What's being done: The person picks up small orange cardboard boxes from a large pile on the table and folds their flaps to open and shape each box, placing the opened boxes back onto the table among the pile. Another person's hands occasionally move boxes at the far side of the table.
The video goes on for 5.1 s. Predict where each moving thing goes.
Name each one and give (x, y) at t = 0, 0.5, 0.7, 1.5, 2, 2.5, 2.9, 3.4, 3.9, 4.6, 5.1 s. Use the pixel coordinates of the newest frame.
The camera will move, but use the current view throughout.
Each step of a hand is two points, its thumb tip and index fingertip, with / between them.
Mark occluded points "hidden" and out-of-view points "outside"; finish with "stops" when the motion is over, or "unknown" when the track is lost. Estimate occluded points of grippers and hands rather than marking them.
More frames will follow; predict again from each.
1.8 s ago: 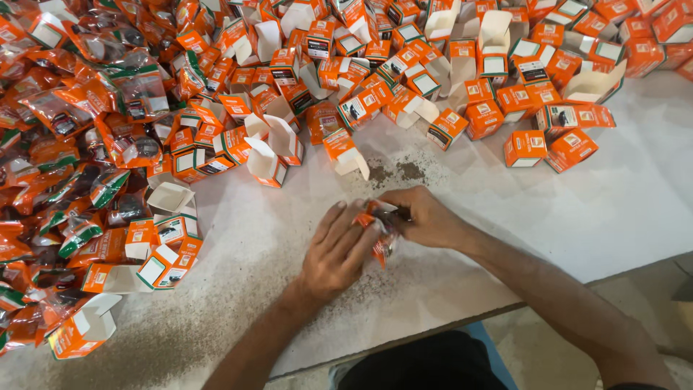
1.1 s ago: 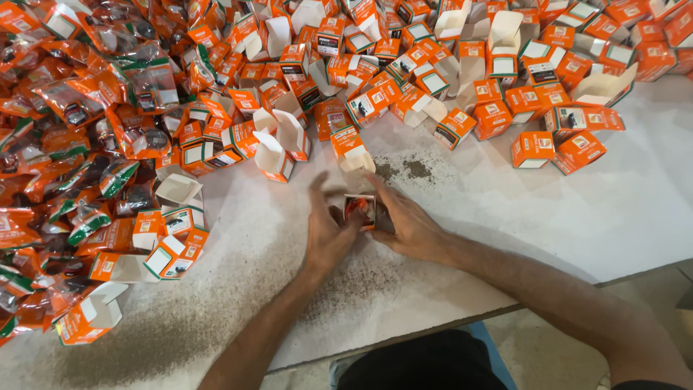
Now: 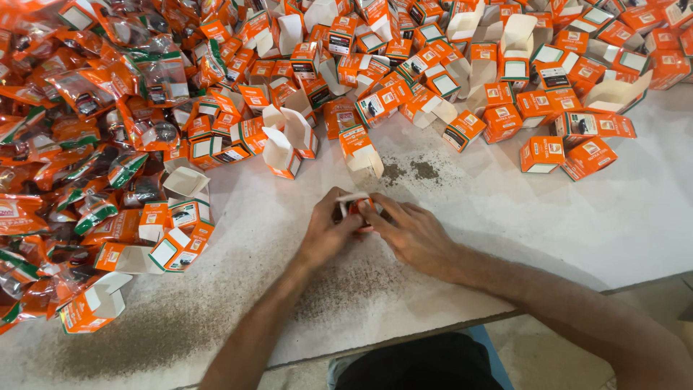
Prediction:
small orange cardboard box: (356, 211) (370, 213) (370, 214) (441, 160) (504, 129) stops
small orange cardboard box: (360, 151) (360, 151) (360, 151) (380, 163) (404, 186) (393, 193) (382, 201) (383, 202) (381, 201) (385, 211) (388, 212)
orange and clear plastic packet: (340, 116) (340, 116) (340, 116) (340, 116) (368, 153) (356, 148) (404, 215) (385, 206) (378, 205) hidden hidden
open orange box with white flaps: (300, 133) (300, 133) (300, 133) (300, 133) (305, 150) (313, 167) (318, 180) stops
open orange box with white flaps: (281, 155) (281, 155) (281, 155) (281, 155) (285, 186) (290, 216) stops
left hand: (359, 217)/(358, 207) (357, 205)/(362, 192) (371, 238)/(370, 212) (371, 196)/(367, 170) (351, 172)/(367, 139) (349, 165)/(346, 142) (383, 221)/(385, 196) (382, 210)/(365, 185) (377, 211)/(379, 203) (383, 227)/(388, 206) (377, 234)/(379, 217)
right hand: (387, 235)/(365, 202) (378, 233)/(376, 211) (379, 231)/(383, 200) (433, 186)/(448, 148) (395, 209)/(412, 169) (393, 216)/(400, 177) (392, 228)/(393, 194) (392, 233)/(393, 186) (389, 230)/(384, 196) (387, 228)/(400, 200) (389, 230)/(394, 198)

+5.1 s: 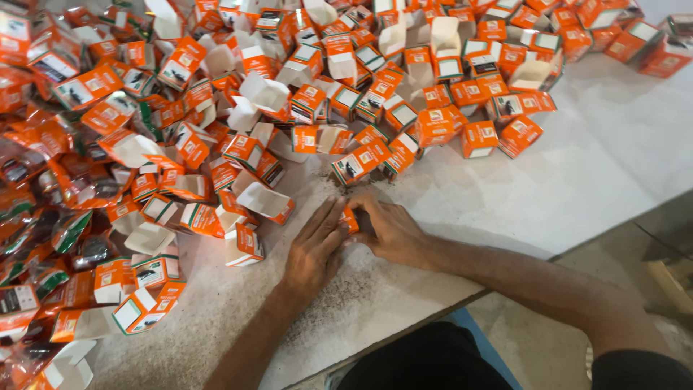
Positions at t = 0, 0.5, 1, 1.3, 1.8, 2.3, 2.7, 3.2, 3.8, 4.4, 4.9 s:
small orange cardboard box: (350, 220) (366, 227) (449, 182) (442, 149) (455, 227) (530, 201) (503, 226) (418, 214) (527, 206) (640, 131) (640, 131)
closed orange box: (480, 139) (480, 139) (455, 150) (446, 123) (442, 178) (528, 151) (491, 170) hidden hidden hidden hidden
closed orange box: (520, 135) (520, 135) (499, 146) (486, 152) (467, 161) (559, 142) (516, 158) (498, 167) (615, 171) (690, 104) (690, 104)
orange box with product picture: (361, 163) (361, 163) (350, 168) (322, 161) (321, 161) (351, 170) (343, 176) (320, 174) hidden hidden hidden
orange box with black label: (401, 153) (401, 153) (402, 142) (403, 137) (400, 129) (442, 164) (423, 189) (402, 168) (524, 162) (589, 114) (589, 114)
orange box with extended flap: (521, 105) (521, 105) (521, 105) (521, 105) (521, 105) (521, 105) (521, 105) (521, 105) (580, 104) hidden hidden
open orange box with white flaps: (265, 202) (265, 202) (265, 202) (265, 202) (265, 202) (265, 202) (265, 202) (265, 202) (265, 202) (287, 251) hidden
bunch of orange boxes: hidden hidden hidden hidden hidden hidden hidden hidden (350, 131) (350, 131) (352, 179)
left hand: (343, 243)/(342, 227) (347, 251)/(347, 232) (423, 153)/(443, 122) (385, 123)/(373, 90) (394, 141)/(385, 109) (423, 165)/(427, 148) (410, 209)/(404, 166) (374, 207)/(380, 172) (370, 200)/(356, 157) (388, 258)/(374, 211) (336, 242)/(289, 194)
right hand: (356, 237)/(354, 205) (373, 246)/(364, 208) (441, 199)/(443, 160) (431, 171)/(426, 107) (448, 248)/(431, 187) (521, 223)/(511, 158) (485, 261)/(476, 173) (409, 242)/(389, 186) (518, 221)/(511, 167) (492, 209)/(528, 123) (404, 204)/(442, 119)

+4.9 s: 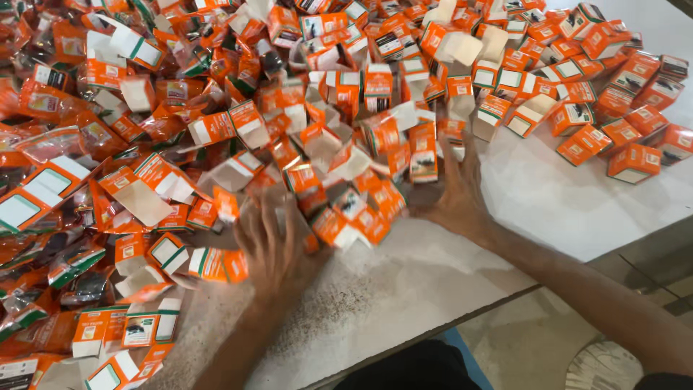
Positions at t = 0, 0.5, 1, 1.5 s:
bunch of orange boxes: (352, 190) (347, 86) (283, 102) (283, 102)
left hand: (332, 252)/(289, 200) (325, 76)/(293, 43) (207, 203)/(171, 162) (41, 340)/outside
right hand: (402, 217)/(444, 137) (425, 2)/(436, 1) (320, 160)/(305, 135) (297, 223)/(278, 186)

